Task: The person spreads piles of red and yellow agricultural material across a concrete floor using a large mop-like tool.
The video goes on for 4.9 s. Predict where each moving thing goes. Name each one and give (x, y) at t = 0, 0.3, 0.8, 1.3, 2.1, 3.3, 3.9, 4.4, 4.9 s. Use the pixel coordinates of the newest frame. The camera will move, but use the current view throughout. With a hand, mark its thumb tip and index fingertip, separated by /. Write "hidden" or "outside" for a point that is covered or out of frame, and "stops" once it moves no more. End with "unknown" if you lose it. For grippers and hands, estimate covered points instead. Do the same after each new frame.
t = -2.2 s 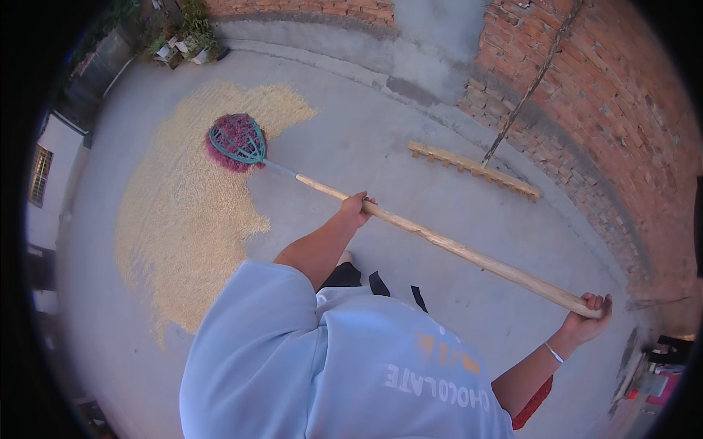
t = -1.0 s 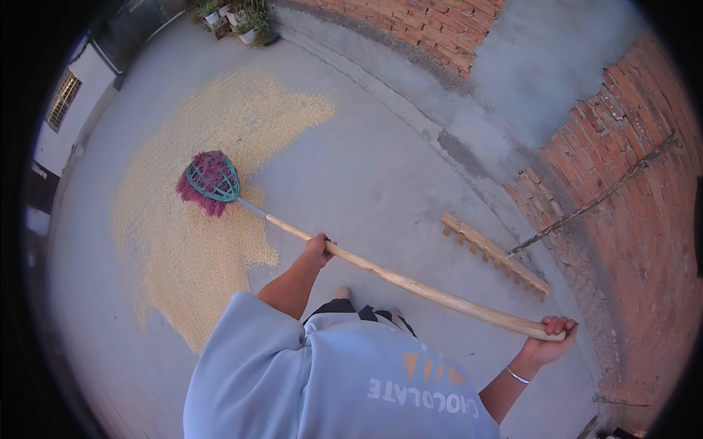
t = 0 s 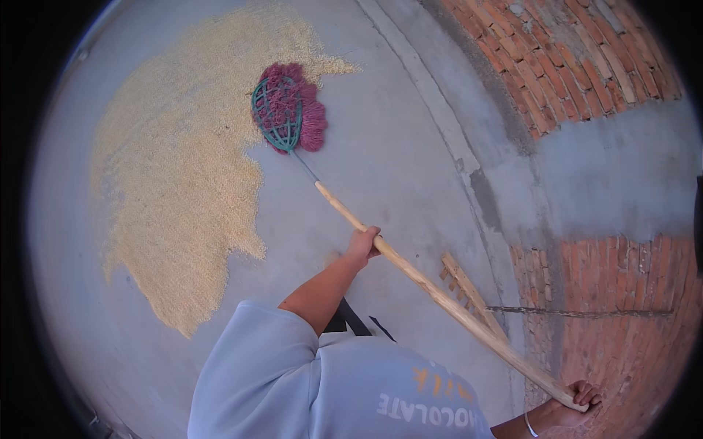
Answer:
long wooden-handled broom with pink bristles: (351, 219) (300, 207) (447, 200) (392, 122) (408, 103) (329, 26) (390, 18) outside outside
pile of yellow grain: (181, 170) (177, 182) (212, 171) (205, 90) (258, 49) (240, 10) outside outside outside
left hand: (379, 229)/(378, 234) (324, 209)/(325, 214) (450, 213)/(445, 216) (417, 153)/(413, 159) (418, 134)/(417, 140) (342, 57)/(342, 64) (410, 45)/(408, 51) (389, 13)/(388, 19) (312, 11)/(314, 15)
right hand: (600, 399)/(590, 403) (574, 339)/(566, 342) (579, 407)/(573, 408) (639, 329)/(633, 325) (614, 275)/(609, 275) (550, 50)/(545, 46) (606, 128)/(600, 123) outside outside

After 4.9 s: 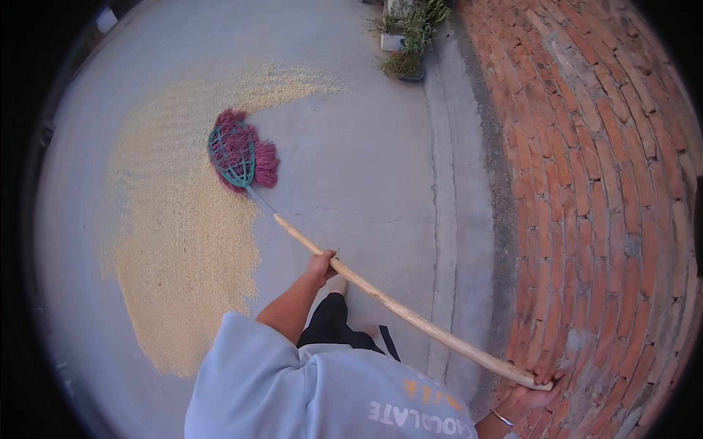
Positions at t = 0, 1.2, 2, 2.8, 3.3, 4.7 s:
long wooden-handled broom with pink bristles: (306, 243) (378, 144) (299, 139) (343, 79) (252, 79) (231, 48)
pile of yellow grain: (181, 225) (185, 150) (195, 145) (188, 127) (191, 86) (163, 79)
left hand: (333, 252)/(334, 256) (407, 180)/(404, 187) (317, 167)/(320, 170) (366, 79)/(367, 86) (275, 113)/(276, 116) (258, 62)/(261, 66)
right hand: (566, 377)/(557, 379) (622, 349)/(614, 348) (575, 199)/(569, 200) unknown

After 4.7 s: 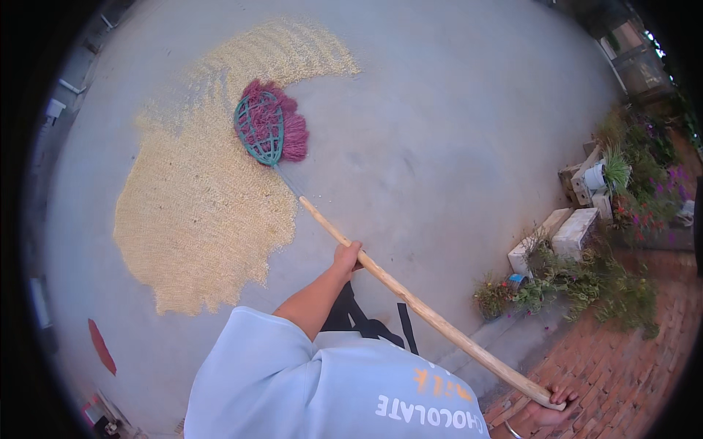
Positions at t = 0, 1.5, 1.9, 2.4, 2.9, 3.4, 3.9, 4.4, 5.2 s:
long wooden-handled broom with pink bristles: (334, 232) (375, 103) (364, 102) (484, 112) (437, 43) (352, 25) (382, 6) outside outside
pile of yellow grain: (203, 192) (214, 117) (235, 139) (293, 82) (274, 37) (239, 47) (261, 40) (267, 20) (251, 8)
left hand: (360, 243)/(360, 248) (401, 126)/(400, 134) (364, 138)/(363, 142) (495, 148)/(492, 151) (458, 73)/(455, 78) (372, 50)/(373, 56) (383, 39)/(384, 43) (435, 14)/(433, 17) (355, 17)/(355, 22)
right hand: (580, 396)/(571, 397) (656, 207)/(648, 207) (611, 171)/(607, 170) (642, 269)/(639, 264) (629, 116)/(621, 112) (553, 10)/(547, 9) (562, 35)/(559, 34) (577, 31)/(572, 31) outside

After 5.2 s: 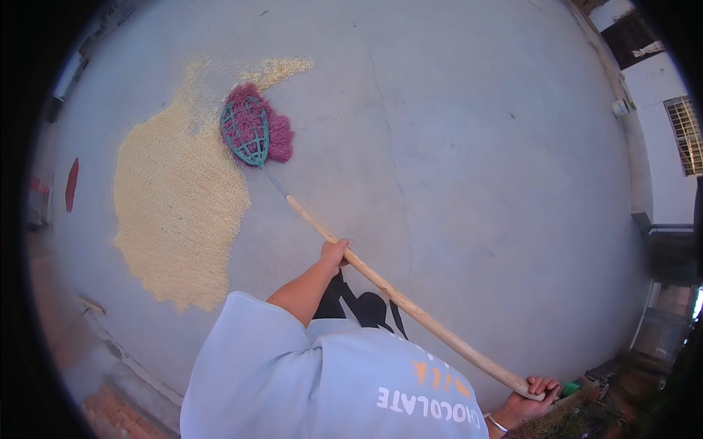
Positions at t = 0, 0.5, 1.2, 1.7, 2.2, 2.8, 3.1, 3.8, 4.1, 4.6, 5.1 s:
long wooden-handled broom with pink bristles: (321, 228) (374, 217) (323, 99) (265, 188) (291, 277) (259, 300) (306, 331) (302, 244) (312, 257) (242, 253) (211, 177)
pile of yellow grain: (179, 203) (192, 212) (178, 145) (173, 202) (150, 210) (150, 210) (150, 210) (150, 210) (150, 210) (122, 221) (219, 140)
left hand: (346, 242)/(345, 245) (395, 225)/(391, 228) (359, 121)/(359, 126) (296, 193)/(297, 197) (346, 263)/(347, 265) (312, 287)/(312, 286) (349, 346)/(349, 346) (359, 252)/(361, 255) (348, 284)/(346, 285) (284, 270)/(287, 275) (222, 156)/(223, 159)
right hand: (560, 385)/(551, 387) (557, 392)/(552, 392) (612, 223)/(596, 225) (561, 270)/(552, 276) outside outside outside outside outside outside (549, 383)/(540, 388)

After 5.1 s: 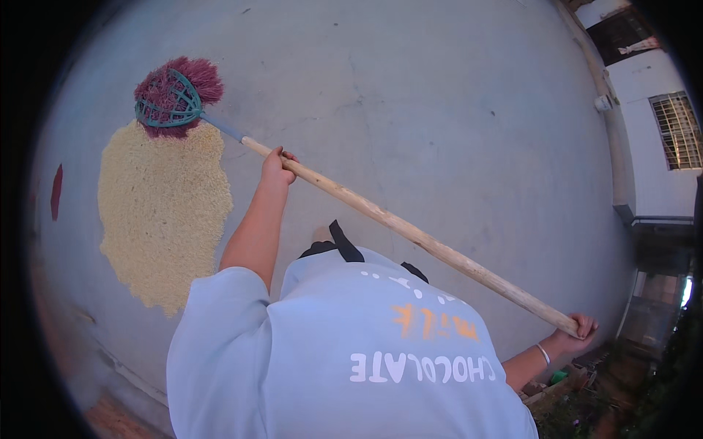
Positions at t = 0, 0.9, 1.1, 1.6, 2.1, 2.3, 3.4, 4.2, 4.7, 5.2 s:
long wooden-handled broom with pink bristles: (308, 175) (350, 101) (348, 97) (337, 97) (316, 133) (307, 144) (260, 276) (149, 143) (195, 96) (164, 78)
pile of yellow grain: (163, 209) (163, 209) (163, 209) (163, 209) (163, 209) (163, 209) (163, 209) (85, 162) (107, 183) (106, 116)
left hand: (279, 147)/(281, 151) (263, 130)/(264, 134) (266, 127)/(267, 131) (260, 128)/(262, 132) (269, 129)/(270, 132) (268, 137)/(268, 140) (277, 310)/(280, 312) (183, 158)/(186, 157) (219, 96)/(219, 98) (194, 88)/(196, 87)
right hand: (599, 325)/(596, 329) (562, 136)/(561, 139) (565, 132)/(565, 135) (578, 138)/(577, 142) (578, 222)/(575, 225) (577, 239)/(573, 242) outside (379, 350)/(361, 347) (323, 131)/(317, 136) outside

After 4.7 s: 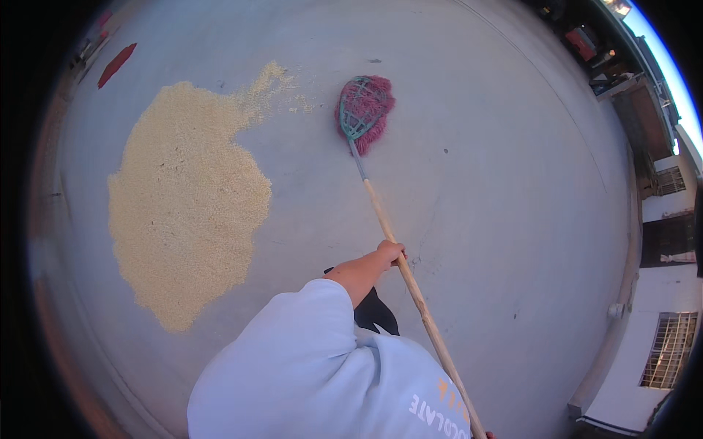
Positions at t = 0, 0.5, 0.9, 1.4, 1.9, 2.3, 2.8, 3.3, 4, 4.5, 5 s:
long wooden-handled broom with pink bristles: (386, 226) (381, 182) (436, 158) (432, 125) (314, 126) (275, 128) (245, 76) (191, 22) (104, 50) hidden hidden
pile of yellow grain: (187, 198) (252, 150) (333, 149) (210, 175) (188, 153) (187, 149) (173, 216) stops
left hand: (406, 247)/(405, 250) (385, 202)/(388, 204) (419, 175)/(421, 177) (449, 148)/(449, 150) (340, 139)/(344, 142) (297, 151)/(300, 151) (267, 95)/(269, 95) (212, 35)/(214, 34) (106, 44)/(110, 40) unknown
right hand: outside (608, 243)/(606, 245) (624, 228)/(623, 228) (601, 301)/(598, 300) (559, 169)/(557, 173) (519, 65)/(516, 68) outside outside outside outside (117, 42)/(116, 43)

